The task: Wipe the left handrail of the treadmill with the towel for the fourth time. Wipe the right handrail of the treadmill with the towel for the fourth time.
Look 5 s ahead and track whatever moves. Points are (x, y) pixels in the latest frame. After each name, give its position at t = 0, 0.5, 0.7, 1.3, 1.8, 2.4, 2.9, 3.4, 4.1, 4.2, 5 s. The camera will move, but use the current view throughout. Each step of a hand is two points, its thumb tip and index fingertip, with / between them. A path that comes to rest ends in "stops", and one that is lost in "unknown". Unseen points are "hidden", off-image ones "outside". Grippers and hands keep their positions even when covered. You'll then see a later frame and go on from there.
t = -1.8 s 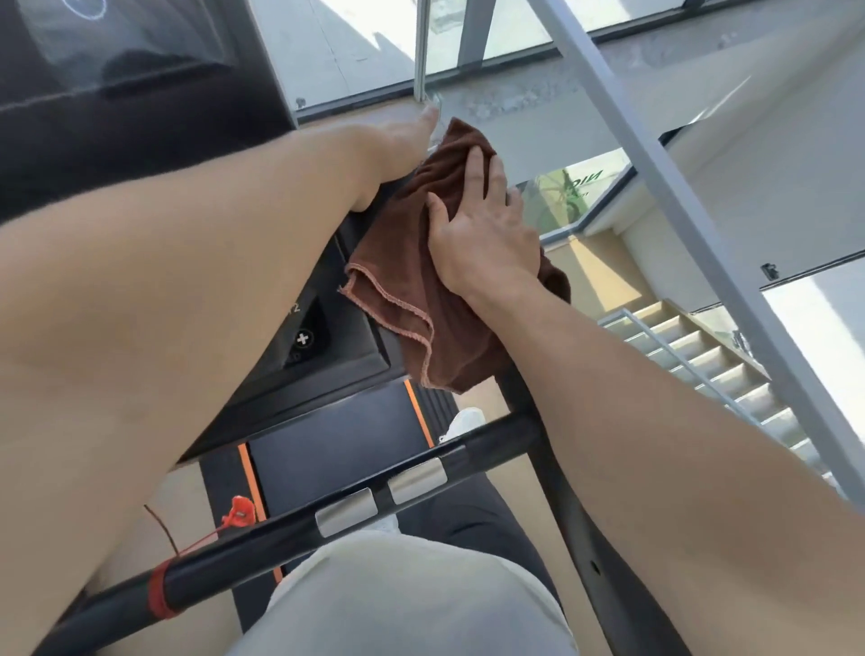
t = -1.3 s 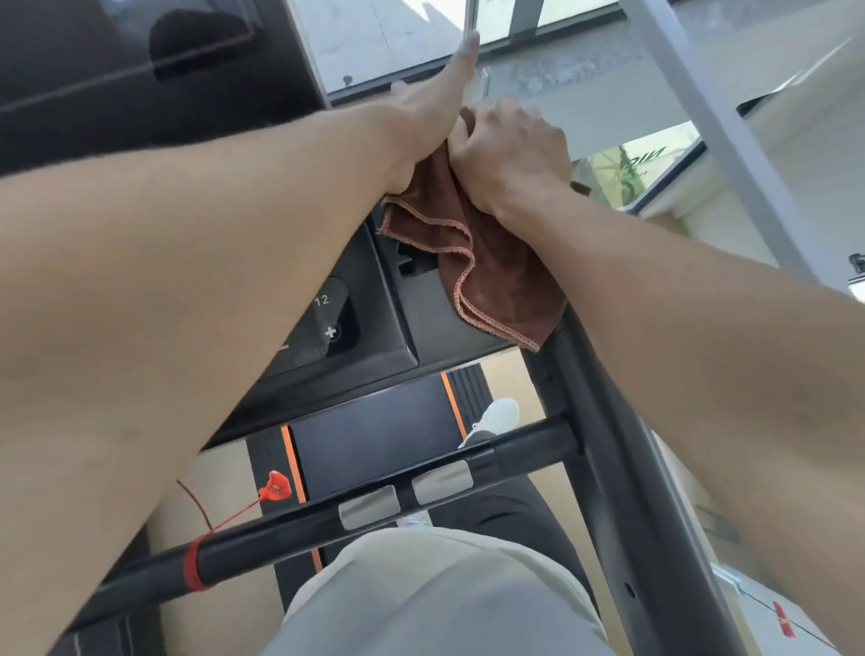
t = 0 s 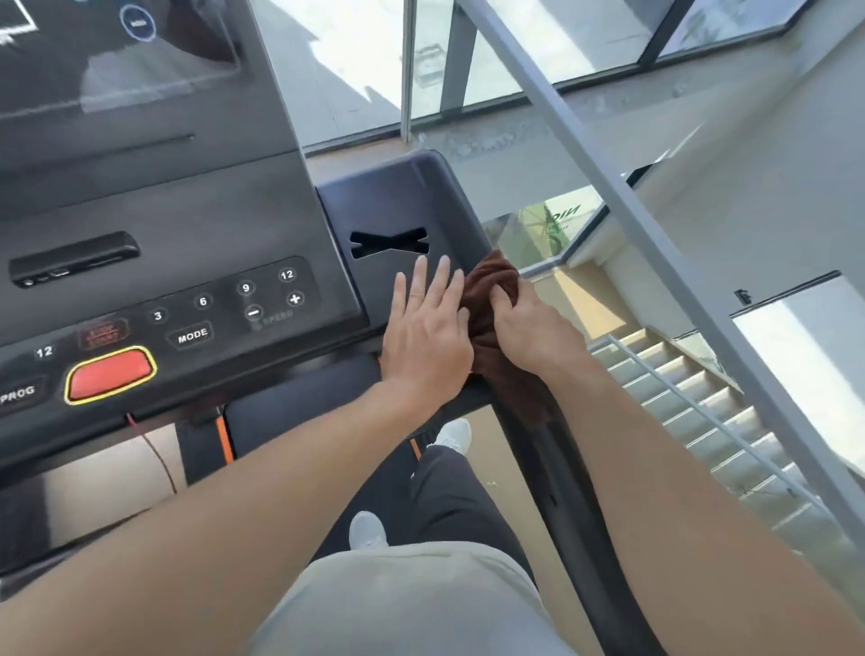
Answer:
brown towel: (497, 325) (448, 252) (446, 228) (441, 238) (478, 300) (492, 334) (492, 336) (532, 423) (545, 447) (566, 487) (622, 571)
left hand: (459, 304)/(456, 266) (368, 147)/(382, 101) (433, 142)/(416, 130) (458, 165)/(434, 140) (508, 289)/(468, 240) (467, 342)/(474, 351) (511, 317)/(493, 357) (603, 461)/(535, 405) (529, 454)/(524, 430) (548, 485)/(529, 452) (567, 499)/(525, 469)
right hand: (497, 283)/(511, 281) (439, 169)/(454, 183) (429, 137)/(427, 159) (450, 173)/(438, 191) (506, 258)/(482, 275) (491, 349)/(531, 312) (497, 348)/(527, 295) (533, 449)/(582, 389) (546, 443)/(571, 386) (569, 482)/(591, 420) (599, 504)/(599, 443)

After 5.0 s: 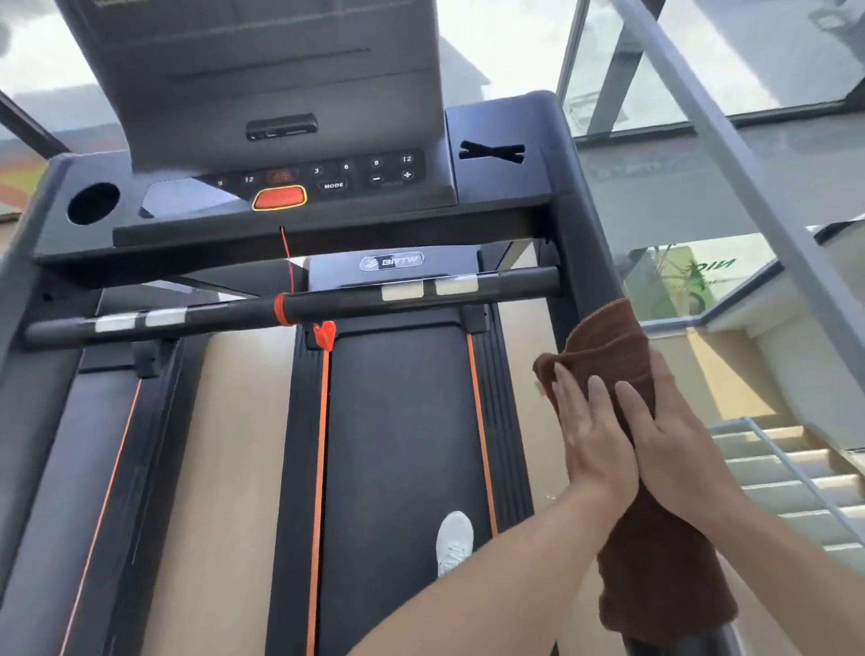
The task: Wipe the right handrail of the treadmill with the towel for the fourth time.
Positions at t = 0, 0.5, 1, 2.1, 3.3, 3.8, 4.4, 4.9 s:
brown towel: (635, 460) (609, 366) (622, 417) (680, 625) (672, 573) outside (773, 603) (770, 511)
left hand: (593, 376)/(561, 355) (577, 278)/(546, 289) (612, 353)/(564, 330) (630, 545)/(600, 503) (656, 484)/(627, 497) outside outside/(833, 499) (765, 478)/(740, 469)
right hand: (623, 382)/(641, 340) (588, 286)/(612, 241) (638, 355)/(632, 339) (656, 550)/(647, 485) (669, 539)/(728, 465) outside (856, 532)/(854, 526) (787, 515)/(789, 495)

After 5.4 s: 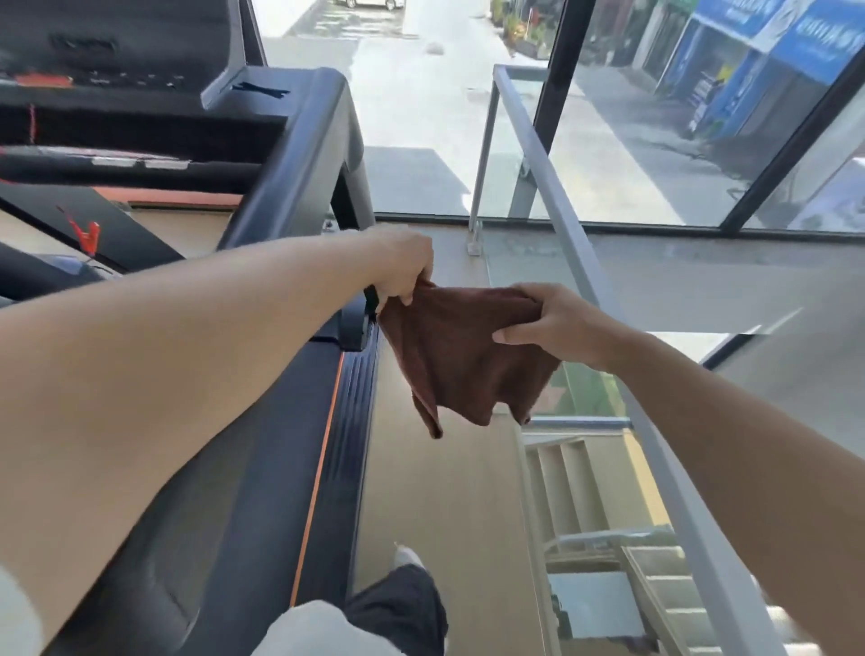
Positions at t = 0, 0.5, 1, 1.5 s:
brown towel: (469, 349) (459, 232) (499, 181) (526, 107)
left hand: (410, 299)/(413, 289) (446, 176)/(465, 185) (486, 140)/(496, 126) (517, 121)/(522, 151)
right hand: (492, 336)/(487, 309) (493, 220)/(484, 206) (491, 165)/(490, 161) (536, 67)/(538, 68)

